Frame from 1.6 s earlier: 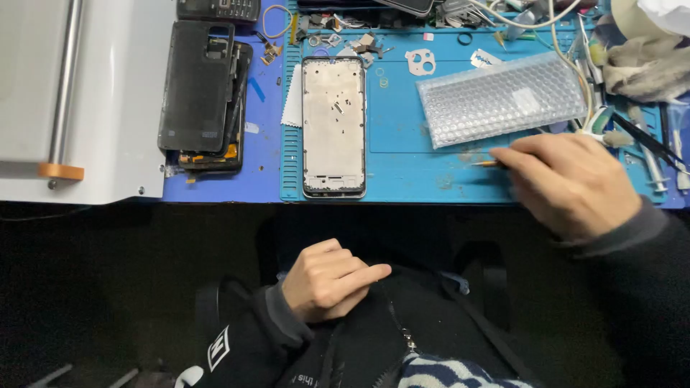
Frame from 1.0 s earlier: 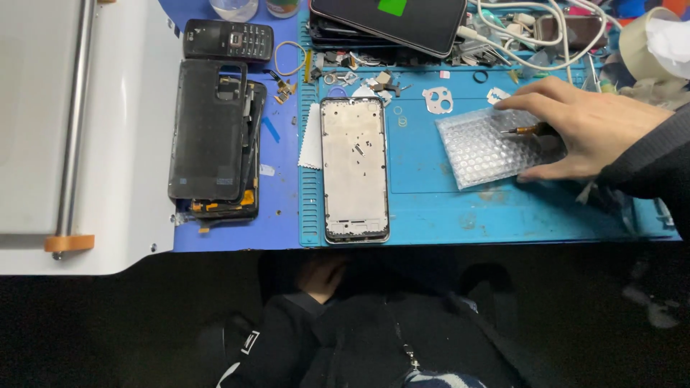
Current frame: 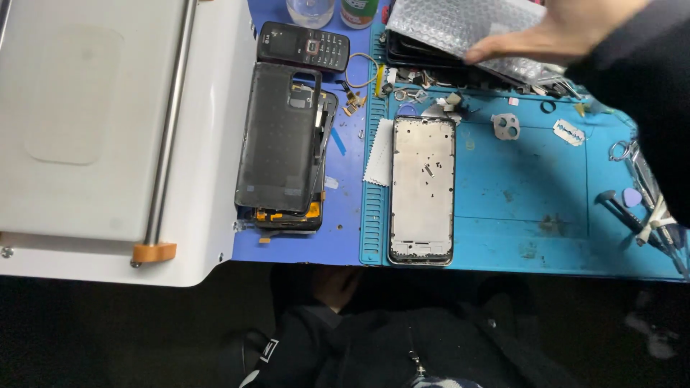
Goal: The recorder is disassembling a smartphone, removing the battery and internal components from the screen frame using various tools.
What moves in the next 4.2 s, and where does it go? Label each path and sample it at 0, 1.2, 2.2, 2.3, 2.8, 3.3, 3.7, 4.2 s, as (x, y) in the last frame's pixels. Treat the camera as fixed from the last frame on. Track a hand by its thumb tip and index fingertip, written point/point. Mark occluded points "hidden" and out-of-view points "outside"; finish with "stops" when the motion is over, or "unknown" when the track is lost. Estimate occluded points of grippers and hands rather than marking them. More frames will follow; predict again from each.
precision screwdriver with dark handle and gold collar: hidden (591, 207) (483, 160) (485, 164) (480, 184) (492, 184) (481, 167) (540, 186)
cluster of tiny black screws: (434, 166) (434, 166) (437, 157) (439, 160) (435, 179) (445, 180) (436, 162) (490, 173)
left hand: (358, 278)/(355, 265) (396, 278)/(422, 265) (388, 225)/(403, 215) (388, 224)/(404, 214) (391, 226)/(406, 214) (393, 227)/(407, 215) (391, 224)/(405, 212) (396, 214)/(406, 196)

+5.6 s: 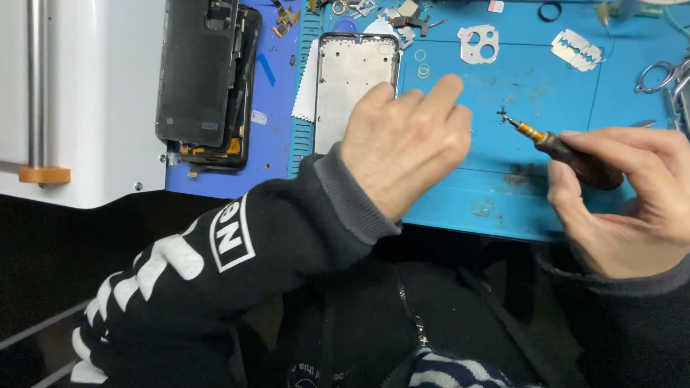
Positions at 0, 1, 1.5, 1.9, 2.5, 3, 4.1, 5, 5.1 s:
precision screwdriver with dark handle and gold collar: (555, 148) (537, 156) (538, 156) (531, 151) (443, 136) (384, 119) hidden hidden hidden
phone screen frame with battery: (347, 97) (359, 103) (362, 84) (294, 102) (255, 107) (249, 103) (239, 105) (244, 117) (243, 116)
cluster of tiny black screws: (502, 114) (479, 125) (480, 127) (477, 125) (390, 119) (368, 121) hidden hidden hidden
left hand: (433, 128)/(418, 138) (385, 113)/(318, 47) (389, 107)/(315, 29) (278, 138)/(250, 75) (193, 117)/(257, 69) (185, 112)/(250, 67) (178, 115)/(248, 62) (145, 130)/(278, 63) (146, 128)/(278, 63)
right hand: (558, 169)/(576, 151) (539, 174)/(554, 150) (539, 169)/(554, 148) (540, 175)/(551, 148) (454, 154)/(431, 120) (410, 129)/(407, 121) (398, 125)/(428, 125) (537, 133)/(519, 100) (530, 140)/(512, 106)

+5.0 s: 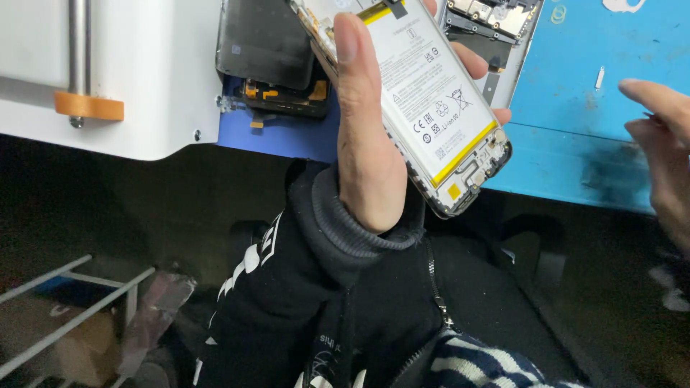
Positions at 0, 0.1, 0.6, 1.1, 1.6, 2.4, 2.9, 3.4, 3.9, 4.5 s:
precision screwdriver with dark handle and gold collar: hidden hidden (596, 218) (603, 189) (597, 181) (603, 180) (641, 150) (643, 137) (645, 126) (649, 106)
phone screen frame with battery: (408, 75) (408, 73) (416, 72) (432, 78) (424, 83) (430, 85) (432, 79) (344, 84) (339, 83) (337, 89)
small metal bracket strip: (599, 78) (599, 78) (599, 78) (599, 78) (599, 78) (599, 78) (599, 78) (599, 78) (599, 78) (585, 84)
left hand: (325, 75)/(432, 14) (328, 72)/(434, 14) (393, 102)/(392, 10) (467, 126)/(386, 33) (482, 140)/(369, 45) (419, 93)/(424, 31) (375, 46)/(452, 42) (275, 75)/(372, 40) (280, 85)/(366, 43) (271, 86)/(355, 38)
right hand: (635, 130)/(627, 94) (630, 136)/(622, 99) (573, 183)/(546, 152) (533, 160)/(539, 132) (530, 152)/(534, 125) (533, 160)/(539, 131) (537, 146)/(541, 138) (672, 114)/(673, 60) (622, 138)/(625, 112) (627, 113)/(626, 94)

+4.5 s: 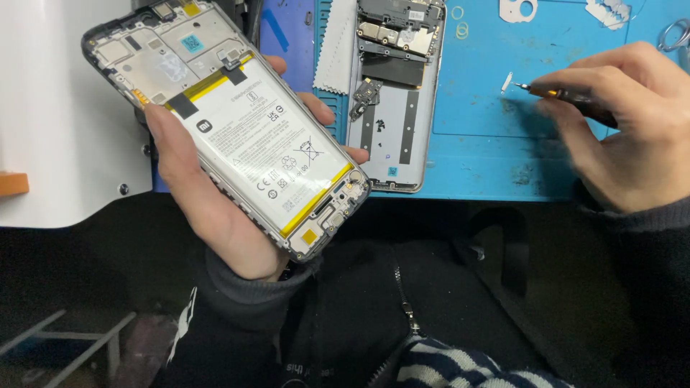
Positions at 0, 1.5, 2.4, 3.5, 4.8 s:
precision screwdriver with dark handle and gold collar: (569, 98) (596, 63) hidden hidden hidden
phone screen frame with battery: (232, 127) (198, 145) (222, 146) (363, 151) (423, 169)
left hand: (139, 142)/(250, 68) (130, 149)/(247, 70) (147, 132)/(281, 72) (380, 175)/(402, 82) (432, 220)/(442, 136)
right hand: (552, 106)/(546, 89) (543, 78)/(538, 59) (427, 144)/(404, 124) (504, 132)/(477, 97) (555, 122)/(540, 86)

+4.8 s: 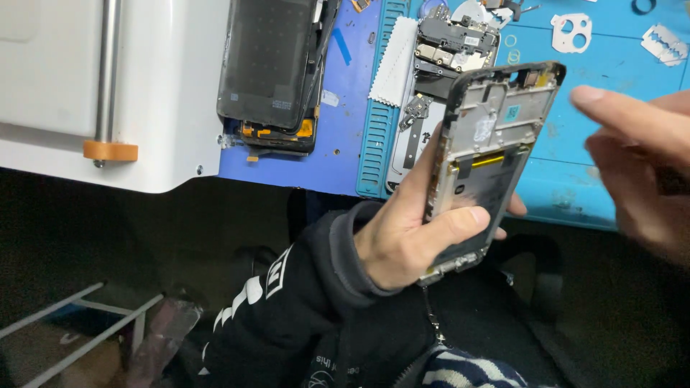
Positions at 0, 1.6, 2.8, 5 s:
phone screen frame with battery: (487, 167) (556, 182) (588, 171) (588, 171)
left hand: (483, 218)/(497, 143) (569, 272)/(587, 244) (534, 233)/(594, 186) (663, 387)/outside
right hand: (604, 142)/(593, 107) (556, 146)/(542, 121) (688, 211)/(678, 205) (650, 204)/(657, 189)

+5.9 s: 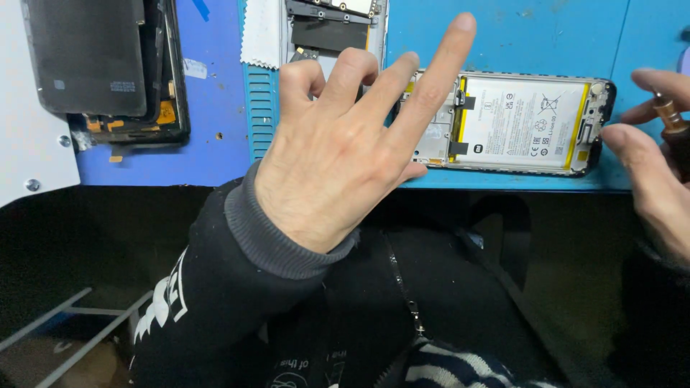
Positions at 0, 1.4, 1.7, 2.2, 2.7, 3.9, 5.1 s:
precision screwdriver with dark handle and gold collar: (675, 127) (646, 179) (641, 204) (636, 209) (628, 201) outside outside
phone screen frame with battery: (501, 123) (525, 102) (511, 106) (505, 105) (518, 94) (554, 98) (554, 98)
left hand: (415, 164)/(457, 48) (391, 159)/(409, 142) (380, 169)/(398, 144) (369, 170)/(390, 153) (383, 163)/(399, 154) (546, 205)/(568, 101) (551, 181)/(598, 152)
right hand: (606, 132)/(640, 81) (604, 160)/(626, 126) (592, 180)/(620, 146) (596, 190)/(608, 161) (579, 175)/(602, 148) outside outside

